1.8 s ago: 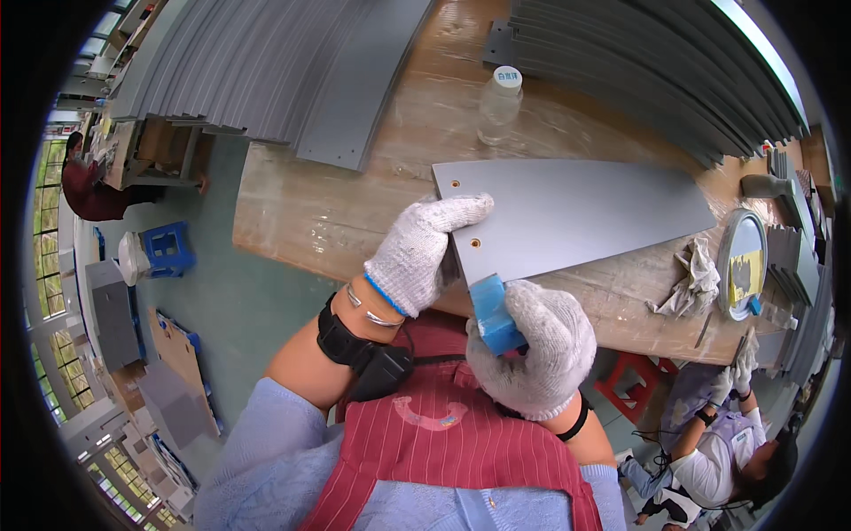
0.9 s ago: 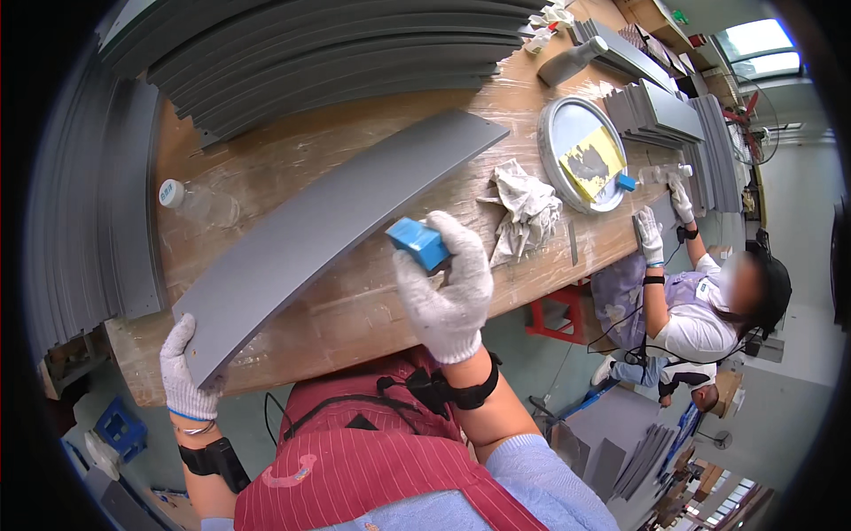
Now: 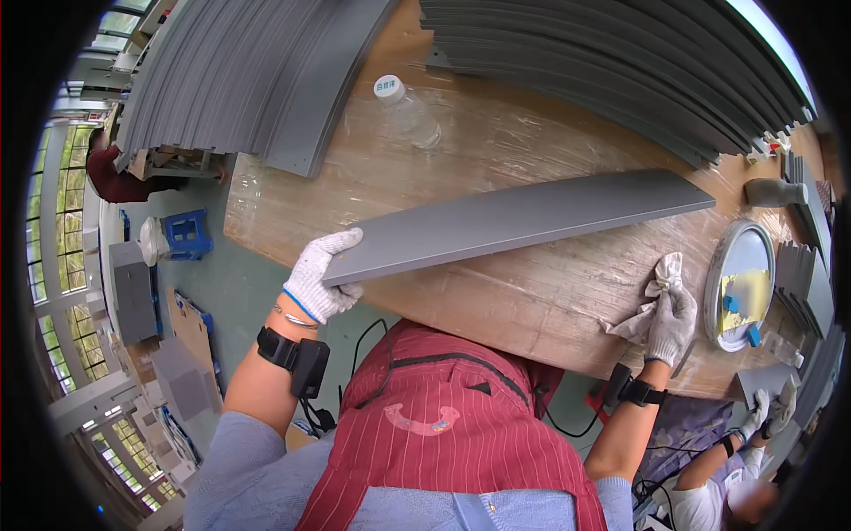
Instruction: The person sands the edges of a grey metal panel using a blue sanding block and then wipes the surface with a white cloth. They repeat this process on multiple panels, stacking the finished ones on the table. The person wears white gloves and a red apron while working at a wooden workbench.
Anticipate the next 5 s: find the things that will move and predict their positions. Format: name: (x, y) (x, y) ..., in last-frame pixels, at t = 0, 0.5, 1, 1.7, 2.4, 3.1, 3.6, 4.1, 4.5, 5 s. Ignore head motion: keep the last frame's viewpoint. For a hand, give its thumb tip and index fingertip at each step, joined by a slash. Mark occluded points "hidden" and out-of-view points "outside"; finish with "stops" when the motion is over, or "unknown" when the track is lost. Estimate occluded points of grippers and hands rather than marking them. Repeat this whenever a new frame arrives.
grey panel with holes and groove: (532, 216) (545, 223) (525, 234) (513, 227) (474, 233) (447, 247) (462, 248) (461, 199) (336, 52) (336, 96)
white cloth: (654, 305) (372, 264) (694, 203) (681, 248) (624, 174) (609, 198) (658, 254) (683, 253) (679, 273) (679, 273)
left hand: (355, 227)/(359, 239) (373, 254)/(392, 255) (372, 240)/(376, 255) (340, 222)/(349, 195) (323, 243)/(326, 205) (266, 272)/(263, 243) (233, 247)/(247, 213) (297, 243)/(294, 194) (259, 142)/(274, 114) (294, 271)/(316, 249)
right hand: (664, 294)/(673, 285) (359, 294)/(351, 271) (700, 171)/(700, 167) (705, 225)/(705, 236) (631, 171)/(637, 154) (629, 277)/(645, 222) (656, 265)/(669, 249) (609, 247)/(626, 187) (426, 189)/(433, 172) (328, 90)/(343, 85)

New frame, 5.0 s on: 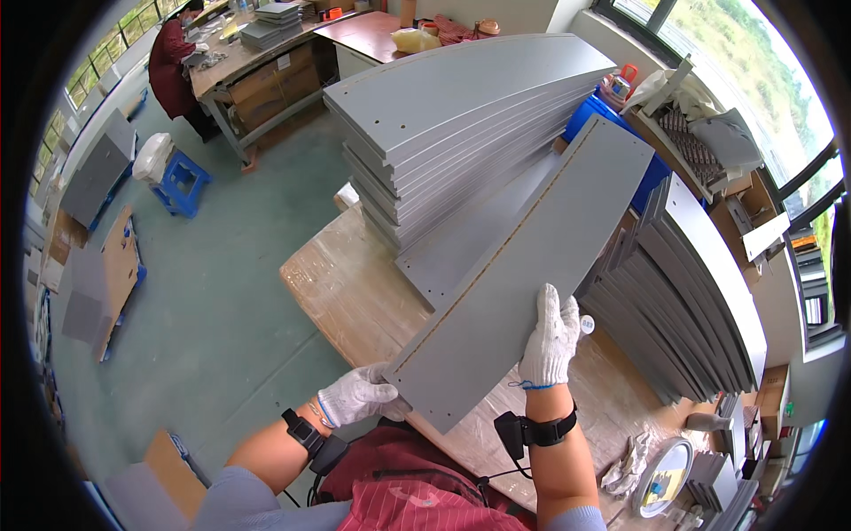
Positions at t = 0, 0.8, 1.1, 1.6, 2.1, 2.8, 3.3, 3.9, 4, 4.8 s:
grey panel with holes and groove: (519, 272) (493, 237) (489, 232) (501, 214) hidden hidden (484, 218) stops
grey panel with holes and groove: (721, 265) (721, 265) (721, 265) (721, 265) (716, 279) (714, 338) (643, 442) (594, 448) (592, 444) (585, 430)
white cloth: (628, 465) (628, 465) (628, 465) (628, 465) (628, 465) (628, 465) (608, 478) (552, 422) (545, 417) (602, 418)
left hand: (396, 390)/(414, 376) (405, 284)/(399, 283) (406, 296)/(400, 297) (424, 284)/(414, 298) (666, 225)/(651, 187) (682, 272)/(676, 273) (531, 398)/(537, 365) (494, 383)/(499, 371) (489, 382)/(495, 373) (478, 346)/(517, 365)
right hand: (550, 289)/(546, 282) (505, 253)/(509, 250) (500, 247)/(511, 251) (471, 287)/(478, 276) (645, 383)/(637, 365) (726, 364)/(716, 370) (630, 472)/(644, 470) (553, 450)/(588, 422) (549, 440)/(576, 415) (602, 431)/(619, 413)

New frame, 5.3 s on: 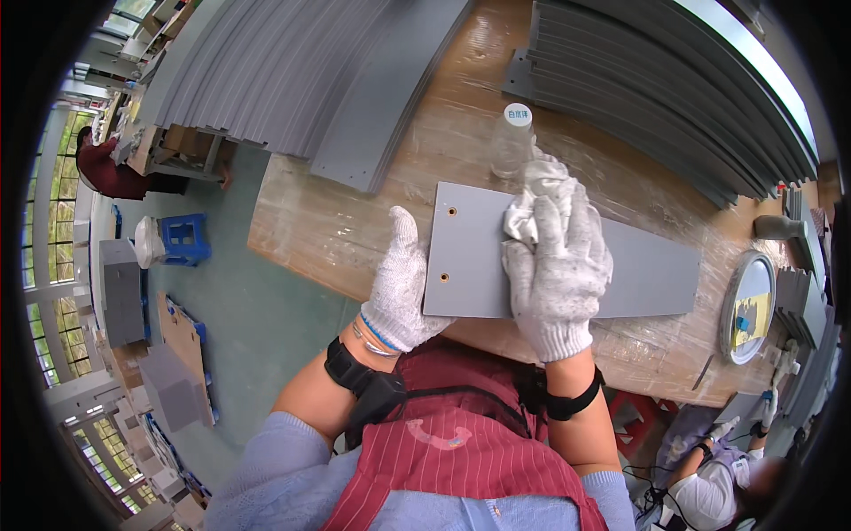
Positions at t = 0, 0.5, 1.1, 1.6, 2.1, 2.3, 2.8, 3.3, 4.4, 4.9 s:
grey panel with holes and groove: (605, 265) (573, 269) (556, 266) (559, 262) (548, 268) (572, 272) (574, 264) (579, 266) (567, 261) (550, 250)
white cloth: (539, 202) (622, 297) (670, 301) stops
thin metal blade: (701, 376) (701, 376) (701, 366) (644, 391) (591, 271) (479, 236) (444, 229) (432, 228) (420, 264) (469, 273)
left hand: (398, 207)/(477, 206) (400, 209)/(482, 225) (383, 232)/(410, 237) (379, 224)/(407, 227) (378, 228)/(446, 231) (397, 243)/(456, 243) (409, 243)/(459, 241) (416, 247)/(459, 241) (375, 233)/(458, 231) (362, 228)/(453, 225)
right hand: (520, 251)/(546, 204) (645, 328)/(645, 306) (694, 376)/(699, 373) (644, 402)/(653, 386) (596, 290)/(603, 270) (492, 263)/(488, 233) (459, 260)/(448, 232) (452, 253)/(443, 225) (449, 269)/(432, 248) (476, 298)/(464, 278)

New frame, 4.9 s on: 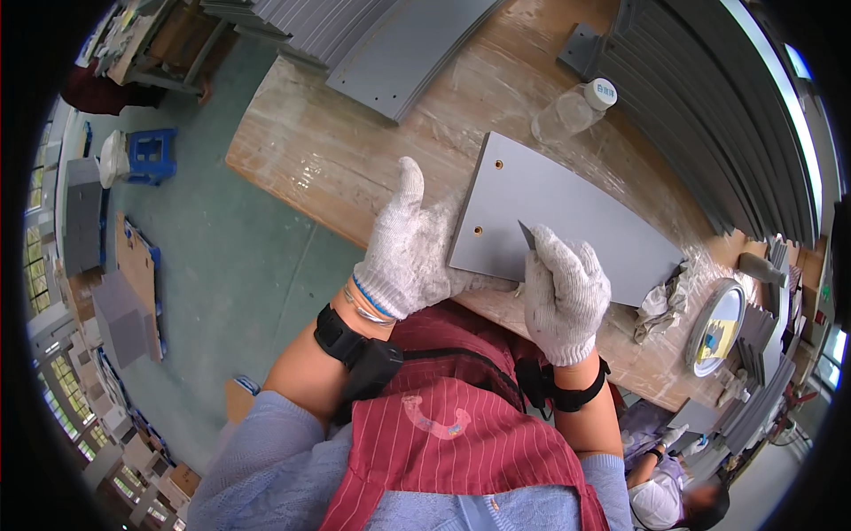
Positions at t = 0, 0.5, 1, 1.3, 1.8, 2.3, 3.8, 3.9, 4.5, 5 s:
grey panel with holes and groove: (582, 228) (588, 230) (586, 228) (588, 229) (593, 232) (579, 255) (580, 266) (571, 263) (593, 270) (581, 262)
white cloth: (664, 304) (664, 304) (664, 304) (664, 304) (664, 304) (664, 304) (677, 341) stops
thin metal blade: (527, 235) (477, 247) (489, 239) (508, 226) (504, 216) (570, 197) hidden (640, 270) (690, 281) (681, 292)
left hand: (403, 156)/(509, 178) (404, 152)/(502, 171) (401, 157)/(503, 170) (403, 157)/(505, 171) (401, 158)/(498, 177) (468, 223)/(476, 202) (423, 220)/(434, 162) (412, 217)/(430, 178) (435, 202)/(438, 186) (430, 182)/(444, 185)
right hand: (517, 263)/(516, 238) (500, 272)/(494, 244) (513, 258)/(512, 233) (518, 254)/(519, 229) (511, 244)/(514, 217) (568, 213)/(578, 195) (701, 319)/(701, 312) (634, 281)/(641, 270) (679, 277)/(682, 273) (680, 296)/(684, 293)

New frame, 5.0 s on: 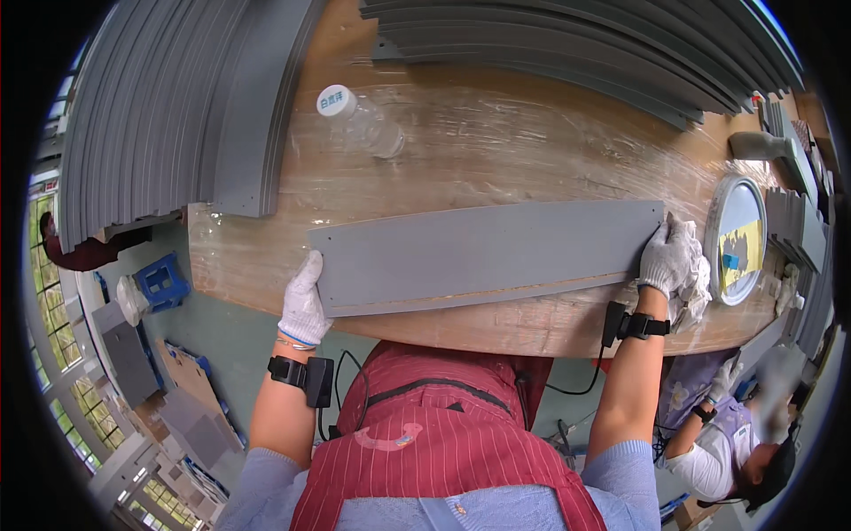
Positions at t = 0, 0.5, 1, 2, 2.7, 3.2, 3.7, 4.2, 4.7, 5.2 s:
grey panel with holes and groove: (499, 252) (464, 260) (457, 262) (471, 264) (459, 268) (444, 275) (436, 285) (417, 272) (491, 263) (507, 246)
thin metal blade: (665, 219) (587, 231) (426, 256) (502, 297) (375, 324) (345, 346) (324, 245) hidden hidden hidden
left hand: (310, 254)/(336, 243) (265, 261)/(337, 240) (260, 257)/(328, 242) (251, 258)/(324, 246) (253, 263)/(334, 245) (258, 261)/(332, 238) (263, 266)/(340, 245) (266, 265)/(335, 248) (276, 275)/(338, 258) (324, 253)/(333, 242)
right hand: (664, 224)/(670, 217) (340, 309)/(321, 289) (441, 283)/(437, 260) (496, 315)/(498, 294) (405, 344)/(388, 320) (379, 366)/(356, 344) (352, 280)/(319, 256) (358, 352)/(322, 334) (349, 325)/(333, 298) (667, 235)/(675, 227)

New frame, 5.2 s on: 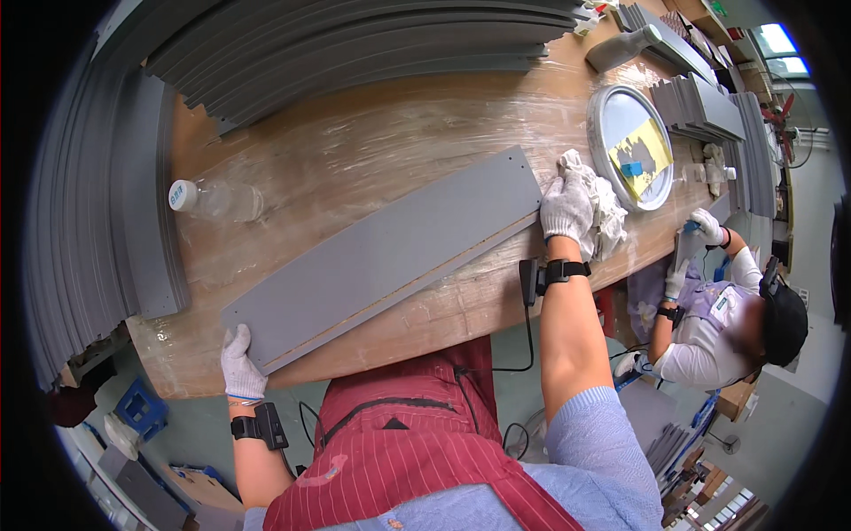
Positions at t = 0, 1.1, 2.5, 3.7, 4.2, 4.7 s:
grey panel with holes and groove: (399, 252) (373, 253) (383, 261) (220, 364) (194, 386) (178, 357)
blue sanding block: (632, 170) (626, 168) (635, 175) (114, 350) (116, 335) (175, 417)
left hand: (241, 325)/(247, 312) (222, 322)/(236, 318) (231, 320)/(247, 314) (162, 374)/(213, 307) (130, 404)/(207, 301) (132, 391)/(200, 297)
right hand: (548, 174)/(554, 163) (615, 167)/(634, 161) (635, 169)/(643, 163) (159, 326)/(107, 297) (160, 312)/(114, 288) (215, 398)/(166, 381)

